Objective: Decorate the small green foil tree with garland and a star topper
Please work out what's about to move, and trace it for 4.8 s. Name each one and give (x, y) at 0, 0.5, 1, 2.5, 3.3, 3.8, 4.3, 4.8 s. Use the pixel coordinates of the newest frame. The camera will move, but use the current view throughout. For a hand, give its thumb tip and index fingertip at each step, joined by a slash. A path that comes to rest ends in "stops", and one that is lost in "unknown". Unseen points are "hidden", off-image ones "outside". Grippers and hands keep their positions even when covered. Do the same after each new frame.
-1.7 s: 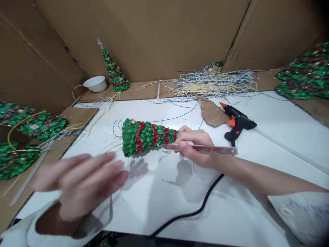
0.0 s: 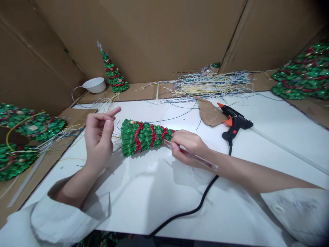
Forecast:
flat reddish metal tweezers: (191, 155) (190, 156) (190, 157) (189, 164) (189, 152) (190, 144) (190, 144) (189, 137)
left hand: (111, 120)/(111, 121) (122, 122)/(121, 124) (123, 121)/(122, 124) (118, 132)/(120, 131) (117, 129)/(119, 130) stops
right hand: (173, 143)/(176, 153) (172, 144)/(176, 154) (172, 144)/(175, 154) (171, 148)/(176, 158) (169, 141)/(175, 153) stops

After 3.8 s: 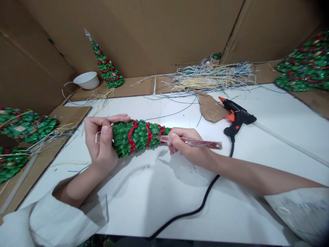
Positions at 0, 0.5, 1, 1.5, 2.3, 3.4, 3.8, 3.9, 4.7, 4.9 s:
flat reddish metal tweezers: (191, 142) (191, 142) (189, 134) (191, 134) (190, 130) (192, 135) (192, 143) (191, 145) (187, 130) (186, 130)

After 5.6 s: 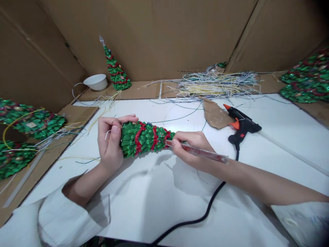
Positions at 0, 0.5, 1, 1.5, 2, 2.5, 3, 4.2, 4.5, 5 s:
flat reddish metal tweezers: (196, 151) (192, 150) (193, 151) (193, 150) (194, 141) (194, 144) (194, 146) (194, 149) stops
left hand: (118, 126)/(121, 129) (117, 126)/(121, 128) (117, 126)/(122, 127) (117, 126)/(121, 127) (119, 126)/(122, 127) (116, 127)/(121, 129) (119, 128)/(122, 129) (78, 112)/(83, 112) (80, 112)/(87, 114) (93, 116)/(98, 120)
right hand: (174, 142)/(179, 152) (172, 140)/(177, 148) (173, 138)/(176, 148) (172, 137)/(179, 147) (172, 134)/(178, 147) (172, 136)/(177, 148) (172, 137)/(177, 147) stops

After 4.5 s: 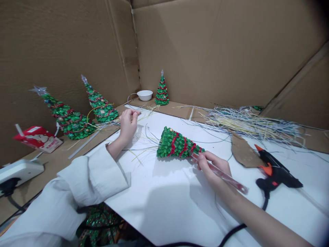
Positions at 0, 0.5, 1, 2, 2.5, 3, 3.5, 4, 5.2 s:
flat reddish metal tweezers: (220, 173) (219, 173) (219, 172) (213, 171) (208, 178) (215, 169) (214, 162) (216, 185) (215, 160)
right hand: (199, 156)/(200, 167) (200, 156)/(201, 167) (204, 157)/(202, 167) (201, 156)/(206, 167) (199, 157)/(200, 168) (199, 153)/(200, 165) (199, 150)/(196, 162) (196, 164)/(194, 163) (213, 163)/(218, 165)

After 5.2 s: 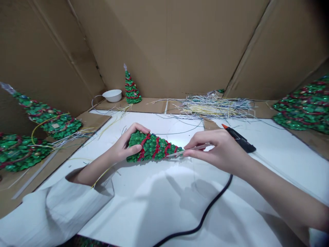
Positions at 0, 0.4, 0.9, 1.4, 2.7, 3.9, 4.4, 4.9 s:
flat reddish metal tweezers: (187, 150) (190, 153) (188, 155) (179, 156) (209, 169) stops
right hand: (182, 155)/(188, 155) (186, 157)/(183, 158) (186, 158)/(177, 158) (188, 158)/(182, 160) (180, 157)/(162, 148) (177, 157)/(167, 151) (176, 155)/(170, 153) (173, 154)/(166, 151)

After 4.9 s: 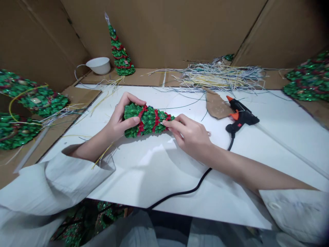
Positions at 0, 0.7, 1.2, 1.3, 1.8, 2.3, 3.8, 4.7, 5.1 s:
right hand: (173, 127)/(164, 124) (168, 124)/(170, 125) (168, 125)/(171, 127) (169, 125)/(170, 128) (168, 124)/(167, 128) (168, 123)/(166, 126) stops

